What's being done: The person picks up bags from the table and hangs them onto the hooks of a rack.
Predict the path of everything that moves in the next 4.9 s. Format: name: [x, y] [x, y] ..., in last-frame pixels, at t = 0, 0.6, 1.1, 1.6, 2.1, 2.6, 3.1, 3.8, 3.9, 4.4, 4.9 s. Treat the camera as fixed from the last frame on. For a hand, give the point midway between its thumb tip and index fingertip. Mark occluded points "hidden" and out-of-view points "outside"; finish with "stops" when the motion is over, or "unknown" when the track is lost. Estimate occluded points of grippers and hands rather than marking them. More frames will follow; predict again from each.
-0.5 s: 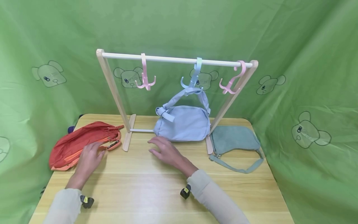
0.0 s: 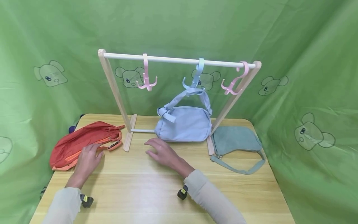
red bag with orange strap: [83, 144] [83, 144] [83, 144] [84, 143] [85, 145] [85, 148] [84, 150] [85, 152] [85, 153] [84, 156] [85, 159]
left hand: [112, 148] [109, 148] [110, 151] [110, 153] [111, 156] [112, 159] [113, 162] [115, 162] [115, 162] [114, 161] [113, 159]
right hand: [155, 147] [149, 149] [144, 150] [138, 152] [134, 153] [127, 156] [123, 158] stops

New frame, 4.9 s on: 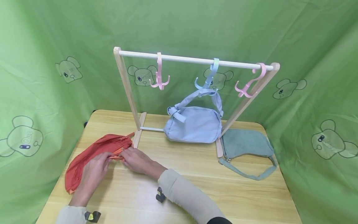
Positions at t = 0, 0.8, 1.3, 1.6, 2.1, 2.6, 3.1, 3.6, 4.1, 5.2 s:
red bag with orange strap: [96, 155] [102, 153] [108, 151] [112, 151] [116, 150] [122, 151] [129, 151] [135, 147] [138, 146] [145, 137]
left hand: [122, 156] [115, 153] [113, 150] [114, 148] [117, 143] [122, 138] [128, 133] [133, 130] [136, 126] [144, 118]
right hand: [132, 158] [131, 153] [134, 151] [137, 150] [141, 149] [147, 143] [154, 140] [160, 137] [163, 133] [173, 124]

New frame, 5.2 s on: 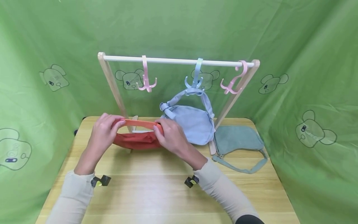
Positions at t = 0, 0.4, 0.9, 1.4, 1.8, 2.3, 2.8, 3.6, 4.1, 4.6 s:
red bag with orange strap: [136, 140] [140, 138] [140, 135] [140, 132] [141, 129] [143, 124] [143, 121] [144, 118] [146, 116] [145, 114]
left hand: [134, 121] [137, 117] [137, 114] [135, 109] [136, 104] [137, 96] [138, 89] [140, 80] [142, 76] [141, 73]
right hand: [164, 124] [167, 122] [167, 118] [167, 113] [168, 108] [170, 101] [171, 97] [173, 90] [175, 85] [175, 82]

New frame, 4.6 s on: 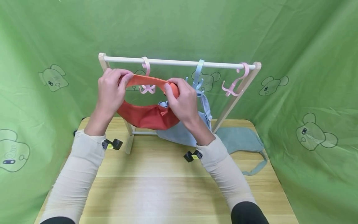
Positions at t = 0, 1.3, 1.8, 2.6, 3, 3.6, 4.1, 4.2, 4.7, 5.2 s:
red bag with orange strap: [146, 116] [149, 116] [148, 119] [146, 124] [145, 126] stops
left hand: [142, 74] [142, 73] [141, 78] [140, 87] [141, 90] [141, 97] [140, 101] [140, 101] [138, 103] [137, 105]
right hand: [176, 84] [176, 84] [174, 88] [169, 96] [169, 99] [169, 106] [169, 109] [169, 110] [171, 112] [171, 113]

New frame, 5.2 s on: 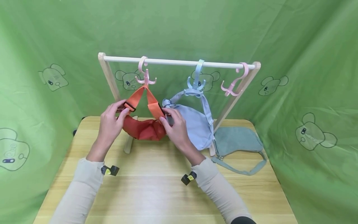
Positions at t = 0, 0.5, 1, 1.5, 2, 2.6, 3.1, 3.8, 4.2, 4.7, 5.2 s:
left hand: [136, 105] [136, 107] [134, 109] [132, 112] [133, 116] [139, 121] [147, 126] [160, 132] [165, 134] [168, 137] [170, 140]
right hand: [170, 113] [172, 115] [174, 118] [175, 122] [179, 124] [184, 129] [192, 135] [199, 142] [202, 144] [205, 147] [211, 150]

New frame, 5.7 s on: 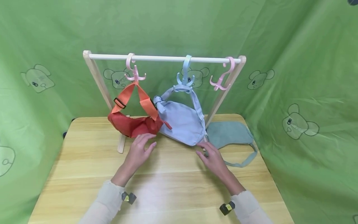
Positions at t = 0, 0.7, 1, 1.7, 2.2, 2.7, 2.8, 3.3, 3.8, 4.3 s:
left hand: [165, 139] [170, 142] [171, 143] [175, 146] [178, 147] [183, 147] [184, 148] [188, 149] [191, 151] [197, 153]
right hand: [206, 148] [212, 152] [215, 153] [225, 156] [228, 159] [231, 160] [231, 161] [231, 161] stops

